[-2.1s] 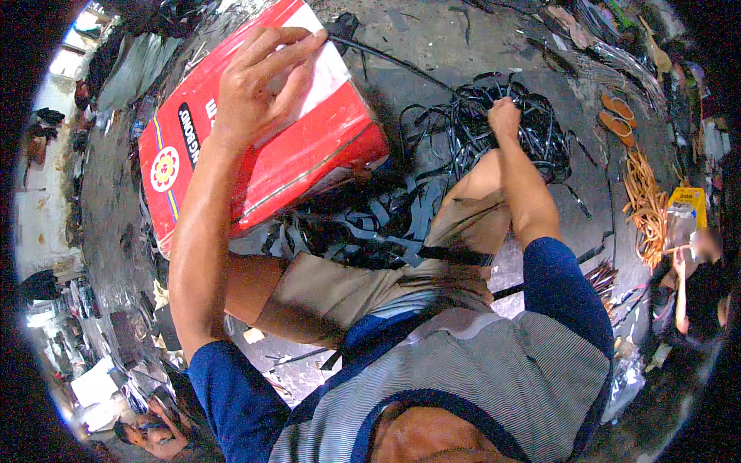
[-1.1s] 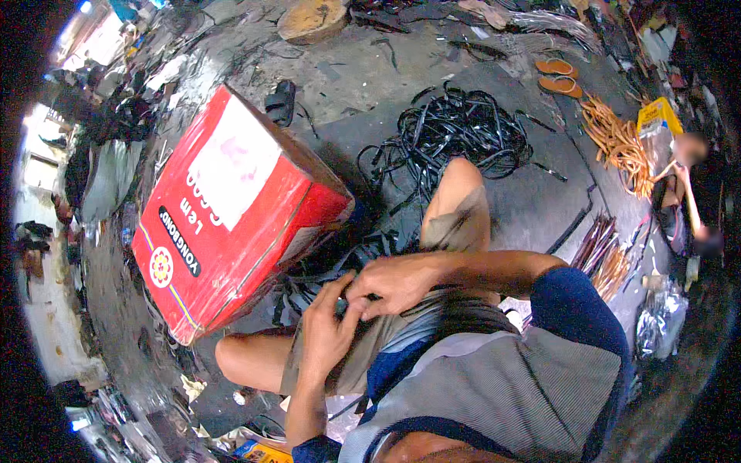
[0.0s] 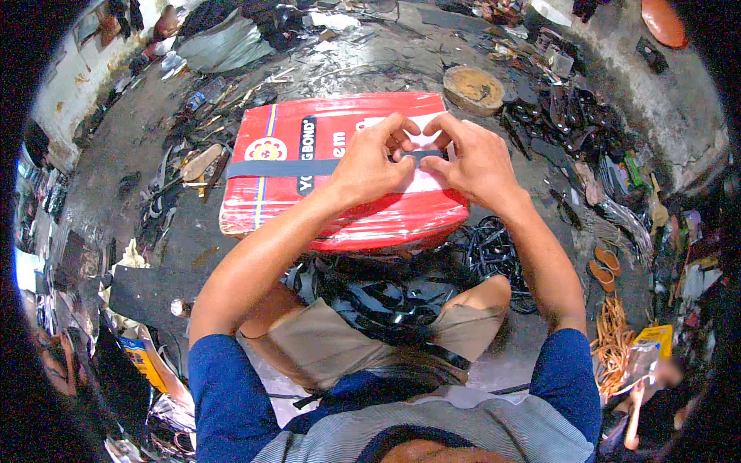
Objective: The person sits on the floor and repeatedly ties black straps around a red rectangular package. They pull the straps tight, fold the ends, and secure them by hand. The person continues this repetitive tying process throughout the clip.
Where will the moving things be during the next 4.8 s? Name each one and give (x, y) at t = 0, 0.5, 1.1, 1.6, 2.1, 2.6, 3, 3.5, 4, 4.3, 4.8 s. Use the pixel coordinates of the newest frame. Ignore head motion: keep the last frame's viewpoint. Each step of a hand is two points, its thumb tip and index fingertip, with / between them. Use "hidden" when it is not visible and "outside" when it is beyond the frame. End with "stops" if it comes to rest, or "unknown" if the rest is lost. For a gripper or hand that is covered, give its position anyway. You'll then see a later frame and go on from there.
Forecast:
black strap: (324, 168) (323, 168) (321, 165) (321, 167) (330, 170) (344, 168) (320, 177) (420, 205) (454, 203) (470, 208) hidden
left hand: (405, 157)/(412, 136) (419, 166)/(417, 158) (423, 168)/(417, 156) (417, 159)/(411, 158) (433, 158)/(428, 157) (443, 158)/(440, 159) (432, 159)/(432, 157) (447, 156)/(448, 154) (436, 163)/(449, 156) (425, 171)/(450, 154) (443, 237)/(461, 214)
right hand: (424, 159)/(430, 136) (439, 166)/(440, 158) (440, 163)/(439, 150) (434, 156)/(436, 150) (437, 145)/(447, 160) (466, 128)/(456, 149) (431, 165)/(430, 170) (436, 246)/(438, 249) (470, 248)/(473, 248) (503, 251)/(506, 253) (378, 327)/(379, 316)

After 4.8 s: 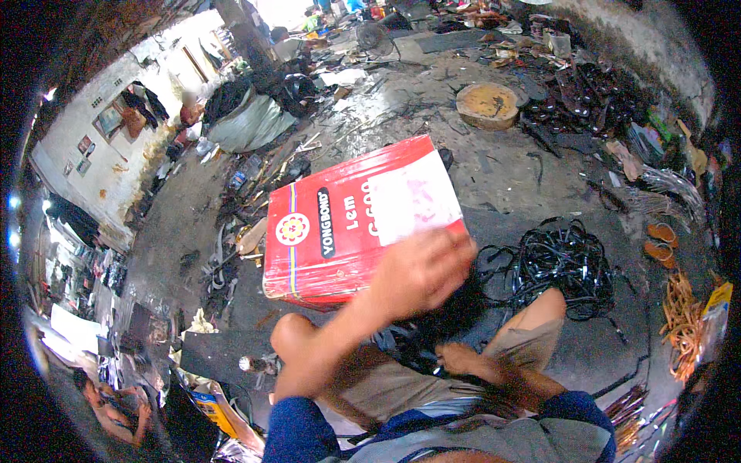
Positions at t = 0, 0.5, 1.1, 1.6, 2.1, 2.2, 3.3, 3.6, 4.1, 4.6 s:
black strap: hidden (440, 335) (420, 315) (334, 279) (345, 227) (309, 239) (342, 230) (344, 232) (345, 229) (354, 230)
left hand: (456, 272)/(466, 247) (425, 354)/(417, 326) (270, 299)/(264, 294) (260, 293)/(260, 296) (314, 212)/(302, 181) (386, 208)/(375, 173) (427, 209)/(422, 201) (423, 204)/(421, 203) (431, 192)/(428, 192) (441, 193)/(439, 195)
right hand: (436, 364)/(437, 353) (466, 320)/(477, 303) (445, 301)/(452, 299) (410, 268)/(420, 269) (416, 200)/(420, 193) (418, 202)/(419, 190) (444, 198)/(442, 188) (442, 196)/(443, 188) (439, 189)/(451, 193) (460, 166)/(459, 189)

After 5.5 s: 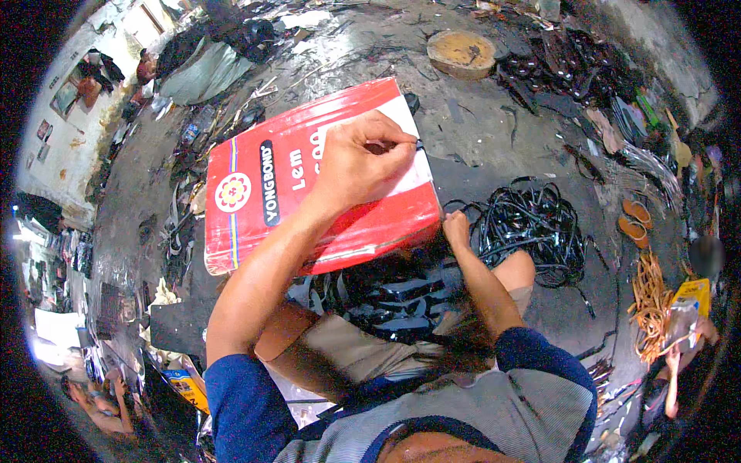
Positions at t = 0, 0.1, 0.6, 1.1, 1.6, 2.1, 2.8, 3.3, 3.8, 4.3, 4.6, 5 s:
black strap: (434, 185) (439, 193) (457, 176) (534, 225) hidden hidden hidden hidden hidden hidden hidden hidden
black strap: hidden hidden hidden hidden (418, 296) (426, 285) (411, 292) (435, 296) (432, 335) (353, 315) (359, 355) (309, 230)
left hand: (405, 147)/(406, 149) (403, 149)/(405, 150) (405, 154)/(413, 147) (406, 146)/(426, 132) (406, 296)/(430, 271) (372, 299)/(383, 271) (408, 301)/(401, 294) (405, 332)/(412, 299) (445, 344)/(439, 269) (302, 337)/(288, 308) (303, 339)/(287, 331) (223, 268)/(230, 270)
right hand: (443, 216)/(446, 221) (447, 225)/(450, 228) (510, 213)/(513, 211) (573, 223)/(582, 227) (419, 309)/(423, 295) (478, 290)/(485, 272) (420, 306)/(422, 288) (481, 287)/(487, 282) (448, 326)/(449, 302) (425, 317)/(425, 301) (393, 344)/(371, 270) (406, 214)/(408, 201)

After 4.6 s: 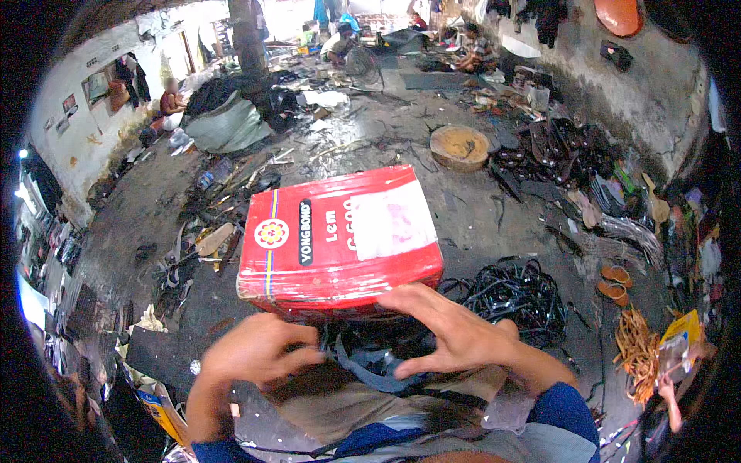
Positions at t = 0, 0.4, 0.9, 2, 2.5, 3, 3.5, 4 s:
black strap: (368, 374) (337, 269) (330, 240) (314, 241) (313, 240) (327, 240) (329, 246) (314, 259)
left hand: (317, 360)/(301, 355) (250, 291)/(253, 297) (265, 213)/(257, 183) (393, 233)/(390, 228) (391, 221)/(387, 224) (412, 218)/(408, 221) stops
right hand: (398, 364)/(385, 300) (413, 259)/(414, 252) (401, 226)/(402, 217) (411, 226)/(412, 217) (408, 218)/(415, 213) (419, 213)/(429, 226) (416, 186)/(428, 198) (421, 250)/(422, 257)

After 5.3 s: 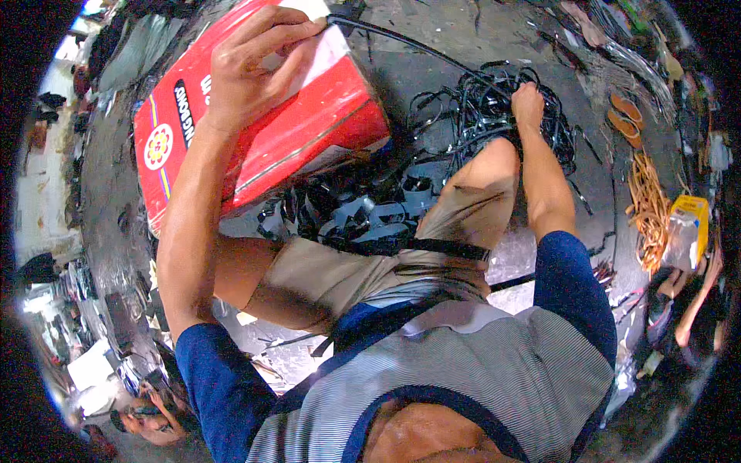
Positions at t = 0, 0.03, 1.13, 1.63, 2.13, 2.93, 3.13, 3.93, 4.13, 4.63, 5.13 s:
black strap: hidden hidden (330, 211) (221, 117) (209, 137) (206, 138) (203, 139) (195, 150) (200, 146) (311, 35) (305, 40)
left hand: (312, 38)/(325, 27) (312, 37)/(327, 24) (279, 221)/(277, 228) (151, 126)/(129, 103) (302, 68)/(288, 42) (309, 82)/(300, 67) (304, 81)/(295, 67) (298, 71)/(295, 71) (311, 57)/(308, 55) (298, 43)/(299, 45) (297, 43)/(297, 42)
right hand: (521, 83)/(526, 89) (526, 84)/(531, 90) (383, 209)/(385, 200) (292, 62)/(301, 48) (302, 55)/(305, 33) (327, 61)/(324, 47) (325, 63)/(322, 46) (317, 46)/(338, 24) (317, 38)/(353, 33) (320, 1)/(335, 37) (320, 28)/(330, 34)

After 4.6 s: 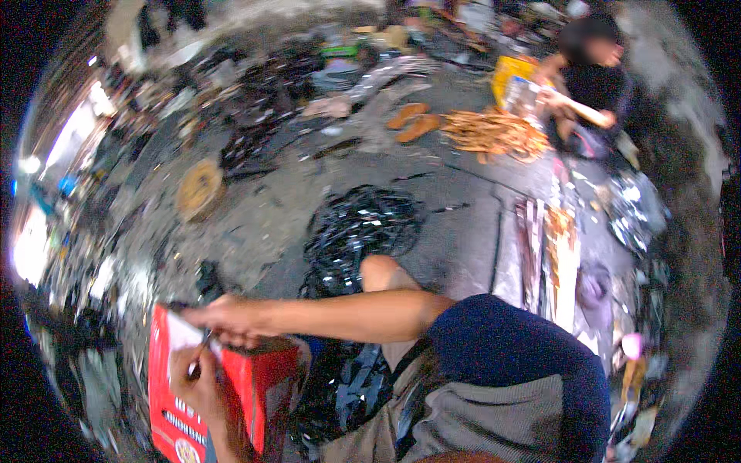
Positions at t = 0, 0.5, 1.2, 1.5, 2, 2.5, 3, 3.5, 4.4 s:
black strap: (206, 339) (207, 340) (253, 332) (259, 328) (265, 337) (329, 259) hidden hidden hidden
black strap: hidden hidden hidden hidden hidden hidden hidden (333, 396) (198, 421)
left hand: (205, 347)/(206, 349) (204, 349)/(204, 349) (201, 345)/(201, 350) (201, 346)/(200, 348) (212, 361)/(209, 342) (236, 344)/(215, 318) (355, 379)/(324, 357) (345, 410)/(342, 407) (208, 356)/(193, 344)
right hand: (190, 318)/(218, 329) (207, 321)/(216, 320) (304, 316)/(310, 314) (326, 309)/(329, 306) (338, 307)/(338, 306) (358, 234)/(359, 240) (370, 382)/(361, 374) (326, 365)/(315, 359) (207, 352)/(200, 340)

